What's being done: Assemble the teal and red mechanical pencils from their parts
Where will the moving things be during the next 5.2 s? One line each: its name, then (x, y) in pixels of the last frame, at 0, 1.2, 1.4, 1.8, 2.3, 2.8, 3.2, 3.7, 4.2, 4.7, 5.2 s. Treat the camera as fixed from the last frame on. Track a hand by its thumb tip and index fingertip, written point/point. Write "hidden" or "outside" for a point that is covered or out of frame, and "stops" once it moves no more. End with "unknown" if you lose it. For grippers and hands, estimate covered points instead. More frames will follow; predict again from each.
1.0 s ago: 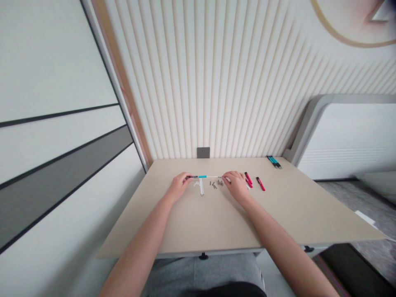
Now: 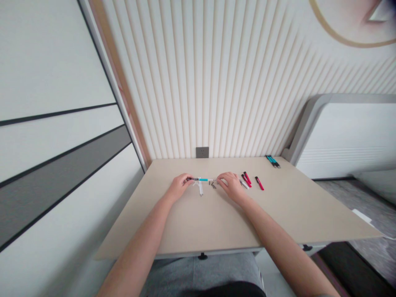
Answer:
black pencil grip: hidden hidden hidden (230, 183) (230, 182) (228, 184) (226, 179) stops
right hand: (219, 180)/(218, 182) (237, 178)/(236, 178) (230, 183)/(233, 186) (228, 186)/(228, 185) (228, 186)/(228, 185) (229, 187)/(228, 186) (226, 180)/(221, 179) (223, 183)/(218, 181) (223, 181)/(219, 177) stops

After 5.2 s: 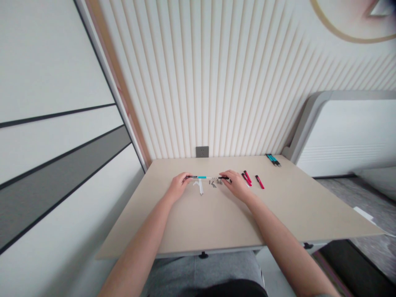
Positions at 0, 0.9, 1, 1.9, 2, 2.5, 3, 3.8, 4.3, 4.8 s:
black pencil grip: (224, 177) (217, 182) stops
left hand: (191, 179)/(192, 177) (197, 184)/(198, 183) (198, 185)/(199, 185) (197, 182)/(197, 181) stops
right hand: (223, 180)/(220, 176) (216, 183)/(214, 174) (217, 183)/(215, 175) (216, 182)/(215, 176) (217, 182)/(215, 178) (217, 183)/(215, 178) (219, 179)/(217, 183) (217, 182)/(216, 179) (219, 180)/(217, 181) (219, 179)/(221, 190)

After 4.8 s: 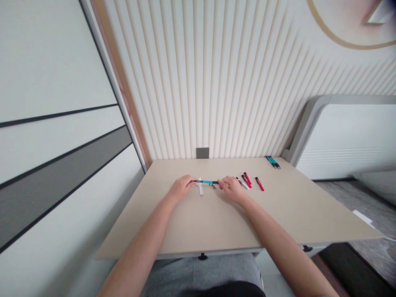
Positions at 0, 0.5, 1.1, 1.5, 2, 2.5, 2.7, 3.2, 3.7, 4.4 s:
right hand: (219, 180)/(221, 191) (218, 183)/(217, 183) (218, 183)/(217, 181) (220, 183)/(219, 184) (220, 182)/(222, 192) (222, 180)/(220, 180) (223, 180)/(220, 181) (221, 181)/(219, 184) (222, 180)/(221, 182) (220, 184)/(219, 186)

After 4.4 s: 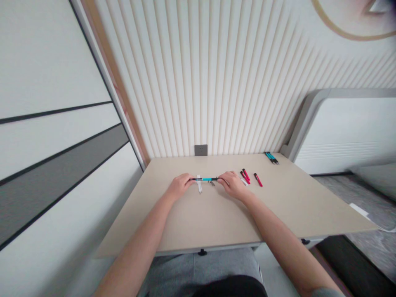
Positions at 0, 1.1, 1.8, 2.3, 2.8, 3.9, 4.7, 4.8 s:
right hand: (218, 181)/(217, 183) (224, 181)/(222, 182) (222, 173)/(220, 172) (219, 175)/(217, 174) (220, 173)/(216, 179) (220, 175)/(218, 178) (217, 179)/(214, 178) (218, 178)/(215, 177)

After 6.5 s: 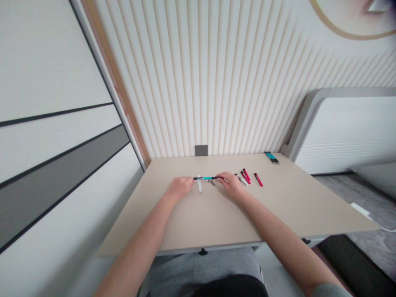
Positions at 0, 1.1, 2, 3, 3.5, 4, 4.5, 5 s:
teal pencil barrel: (205, 178) (207, 180) (206, 175) (277, 150) (275, 154) stops
black pencil grip: (215, 177) (217, 179) (215, 174) (283, 156) (280, 159) stops
left hand: (195, 182)/(191, 185) (197, 183)/(193, 187) (194, 173)/(194, 175) (197, 177)/(199, 179) (198, 179)/(200, 179) (198, 179)/(201, 179) (186, 173)/(187, 174) (190, 180)/(192, 179)
right hand: (218, 179)/(215, 179) (220, 180)/(216, 179) (221, 175)/(216, 174) (285, 159)/(285, 160) (281, 160)/(281, 161) (282, 162)/(281, 162) (286, 164)/(286, 161) (239, 172)/(236, 173)

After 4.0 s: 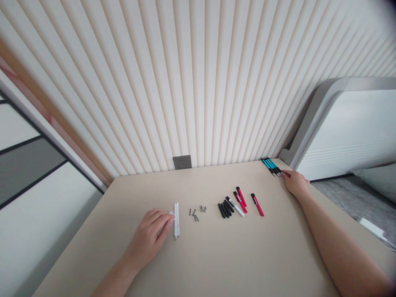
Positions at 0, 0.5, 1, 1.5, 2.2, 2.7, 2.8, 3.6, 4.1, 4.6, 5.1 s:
white pencil barrel: (236, 207) (236, 207) hidden hidden (233, 194) (227, 203) (222, 207) (175, 230) (181, 228) (181, 220) (180, 215)
left hand: (171, 223)/(175, 222) (152, 214)/(156, 213) (160, 222)/(164, 218) (166, 225)/(170, 221) (164, 225)/(168, 224) (164, 226)/(167, 226) (165, 228)/(168, 227) (172, 239)/(175, 237) (177, 239)/(180, 228) (170, 229)/(173, 218) (167, 226)/(170, 221)
right hand: (283, 174)/(281, 172) (289, 178)/(288, 173) (232, 201)/(228, 199) (234, 205)/(232, 205) (235, 198)/(232, 193) (225, 211)/(223, 200) (221, 216)/(219, 203) (181, 244)/(178, 235) (183, 241)/(179, 235) (193, 229)/(191, 224) (198, 221)/(197, 217)

